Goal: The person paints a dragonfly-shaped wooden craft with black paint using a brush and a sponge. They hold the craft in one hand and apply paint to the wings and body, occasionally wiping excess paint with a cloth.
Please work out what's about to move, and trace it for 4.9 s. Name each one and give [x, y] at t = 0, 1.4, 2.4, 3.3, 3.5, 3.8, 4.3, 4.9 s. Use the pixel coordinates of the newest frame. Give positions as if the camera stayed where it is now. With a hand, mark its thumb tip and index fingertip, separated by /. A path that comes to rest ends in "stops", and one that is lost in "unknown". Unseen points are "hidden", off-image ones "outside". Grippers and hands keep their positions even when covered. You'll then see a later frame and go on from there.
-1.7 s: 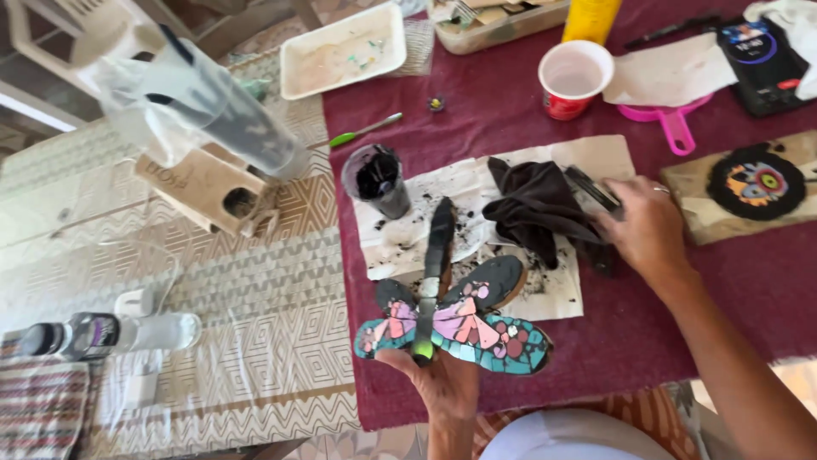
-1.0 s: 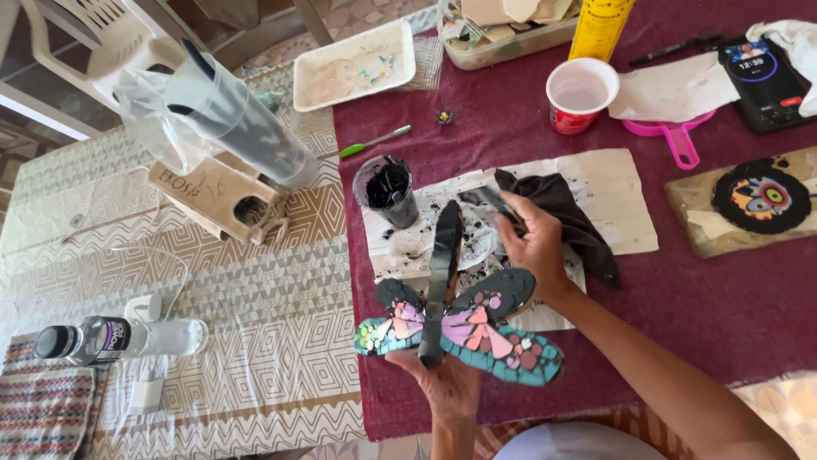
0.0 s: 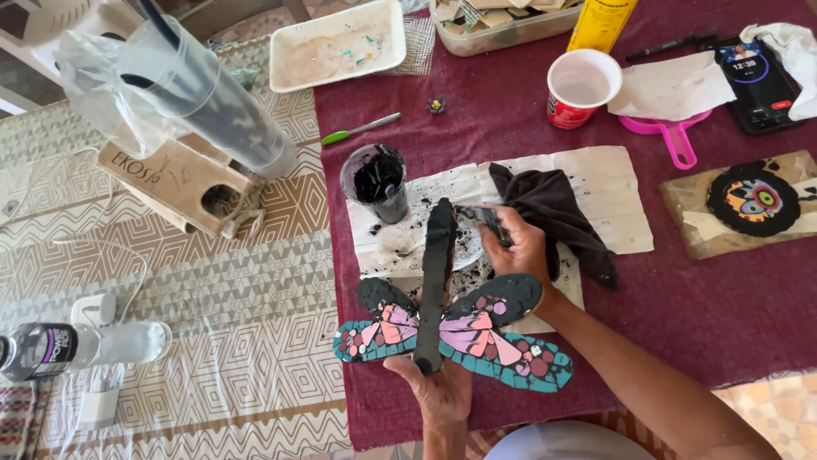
black and white plastic card: [483, 220] [473, 237] [468, 273] [475, 280] [476, 273] [485, 258] [490, 247] [489, 237]
left hand: [388, 361]/[422, 294] [395, 361]/[420, 298] [387, 357]/[428, 312] [385, 362]/[425, 296] [388, 359]/[429, 297] [390, 355]/[426, 299] [392, 350]/[423, 296] [393, 349]/[408, 299]
right hand: [480, 229]/[479, 211] [468, 246]/[468, 231] [468, 296]/[461, 265] [476, 299]/[468, 278] [469, 288]/[467, 269] [471, 271]/[469, 257] [470, 257]/[476, 244] [475, 248]/[476, 235]

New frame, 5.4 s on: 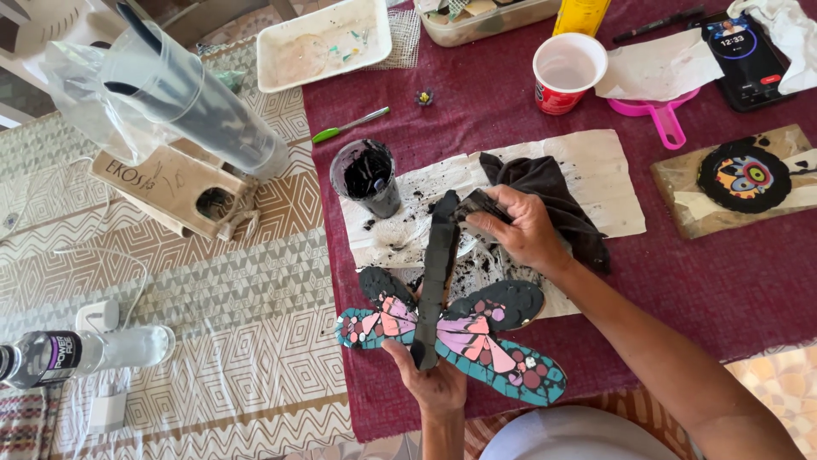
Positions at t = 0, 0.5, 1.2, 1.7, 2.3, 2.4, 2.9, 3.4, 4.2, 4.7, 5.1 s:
black and white plastic card: [480, 208] [486, 188] [480, 193] [482, 204] [476, 213] [476, 212] [471, 219] [488, 200] [469, 247] [504, 233] [494, 189]
left hand: [386, 341]/[418, 288] [384, 341]/[421, 288] [384, 340]/[422, 287] [382, 344]/[423, 296] [386, 344]/[429, 290] [385, 345]/[428, 291] [382, 347]/[425, 309] [381, 346]/[426, 305] [398, 347]/[407, 325] [385, 347]/[419, 289] [391, 356]/[419, 297]
right hand: [471, 219]/[475, 193] [477, 192]/[481, 187] [472, 198]/[474, 198] [471, 209]/[472, 195] [467, 212]/[464, 207] [468, 211]/[462, 208] [471, 224]/[464, 215] [484, 202]/[481, 203] [466, 257]/[461, 249] [496, 236]/[491, 230] [487, 195]/[488, 154]

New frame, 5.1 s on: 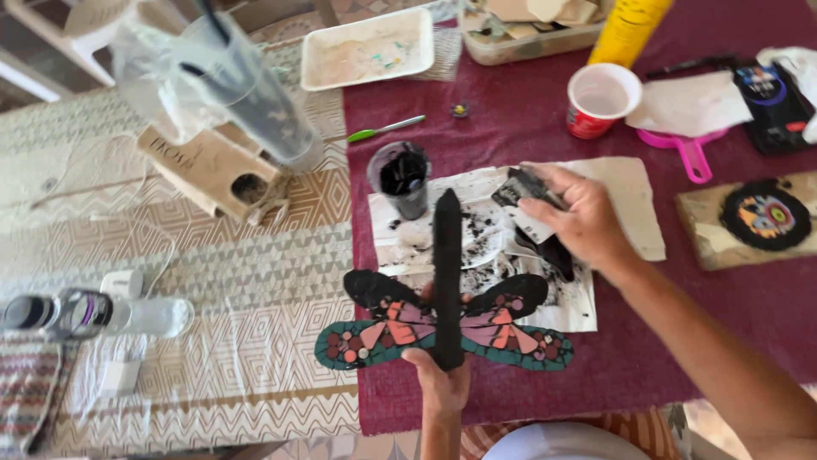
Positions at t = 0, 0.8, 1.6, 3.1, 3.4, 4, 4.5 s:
mosaic dragonfly craft: [448, 313] [495, 317] [489, 317] [486, 317] stops
black and white plastic card: [527, 201] [446, 262] [439, 242] [470, 229] [471, 232] [481, 183] [480, 187]
left hand: [409, 352]/[438, 300] [488, 356]/[477, 340] [469, 345]/[481, 342] [465, 350]/[481, 362] [454, 352]/[483, 367] stops
right hand: [520, 205]/[524, 167] [465, 270]/[432, 239] [452, 251]/[434, 228] [465, 238]/[461, 210] [467, 242]/[464, 216] [477, 194]/[475, 166] [476, 199]/[472, 170]

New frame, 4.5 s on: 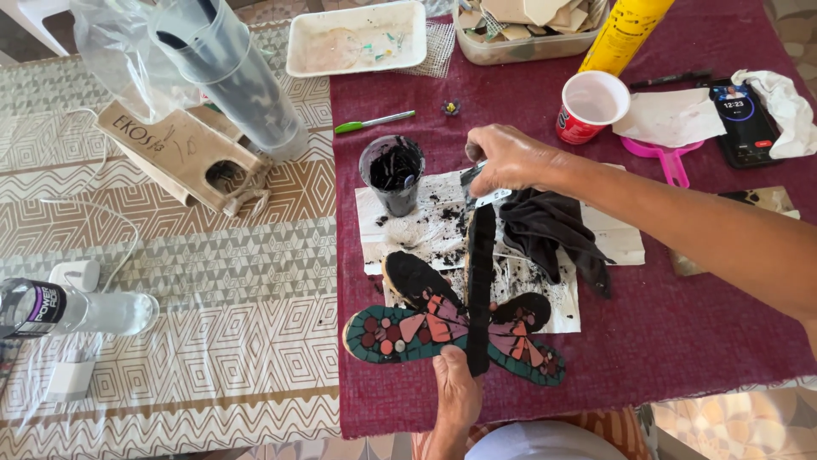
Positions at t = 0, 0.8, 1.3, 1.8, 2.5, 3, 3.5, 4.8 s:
black and white plastic card: [480, 184] [484, 190] [470, 231] [457, 250] [463, 236] [465, 232] [464, 249] [482, 192]
right hand: [476, 196]/[473, 166] [483, 204]/[476, 174] [475, 239]/[467, 215] [466, 258]/[457, 245] [471, 247]/[461, 237] [474, 249]/[464, 229] [469, 255]/[462, 232] [481, 202]/[476, 172]

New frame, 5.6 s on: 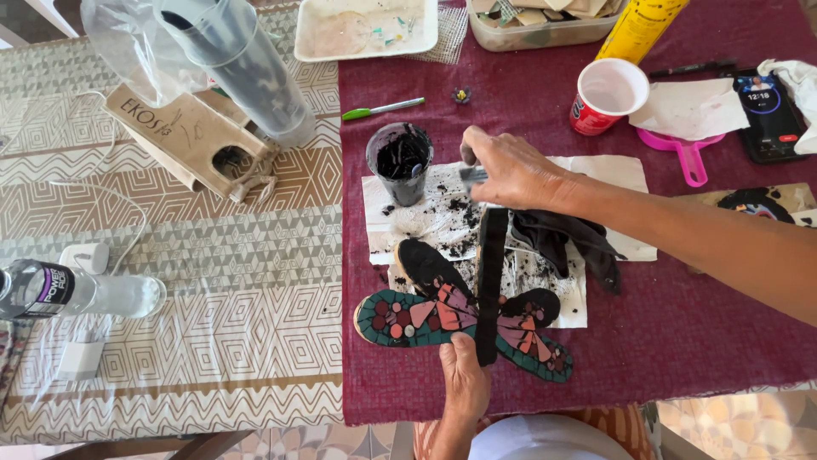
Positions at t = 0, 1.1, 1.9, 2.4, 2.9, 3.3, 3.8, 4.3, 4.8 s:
mosaic dragonfly craft: [480, 312] [466, 309] [466, 319] [463, 314] [461, 319] [470, 323] [447, 313] [426, 307] [461, 327]
black and white plastic card: [474, 179] [498, 155] [509, 181] [509, 201] [508, 201] [508, 204] [525, 195] [550, 191] [584, 194]
left hand: [459, 337]/[469, 361] [417, 325]/[438, 311] [381, 334]/[454, 283] [378, 329]/[454, 287] [380, 342]/[455, 281] [382, 338]/[460, 285] [365, 336]/[434, 277] [357, 346]/[411, 276] [472, 413]/[449, 284]
right hand: [476, 193]/[469, 166] [499, 155]/[510, 142] [505, 195]/[506, 168] [515, 209]/[511, 193] [517, 215]/[520, 179] [516, 223]/[518, 179] [524, 217]/[540, 175] [547, 208]/[567, 175] [581, 209]/[602, 183]

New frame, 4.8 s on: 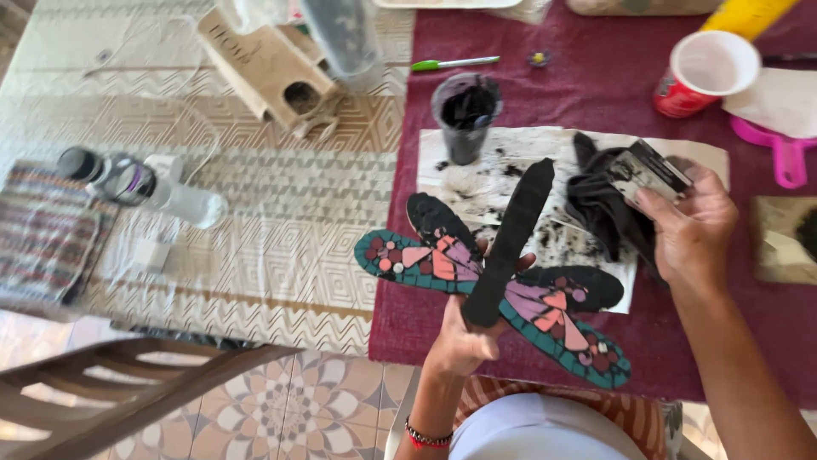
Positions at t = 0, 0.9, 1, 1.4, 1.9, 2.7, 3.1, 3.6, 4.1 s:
mosaic dragonfly craft: [495, 275] [588, 217] [587, 199] [596, 132] [567, 124] [588, 126] [574, 142] stops
black and white plastic card: [648, 174] [787, 154] outside [770, 45] [810, 153] [712, 43] [684, 55] [662, 77] [641, 108]
left hand: [492, 351]/[489, 237] [572, 223]/[603, 185] [576, 203]/[608, 179] [608, 161]/[591, 66] [568, 153]/[574, 72] [586, 156]/[603, 95] [571, 162]/[590, 106] [570, 160]/[589, 107] [565, 160]/[585, 109]
right hand: [642, 189]/[672, 165] [784, 169]/[814, 158] [812, 155]/outside [768, 61]/outside outside [695, 54]/outside [679, 63]/[721, 11] [656, 87]/[688, 49] [630, 114]/[662, 76]

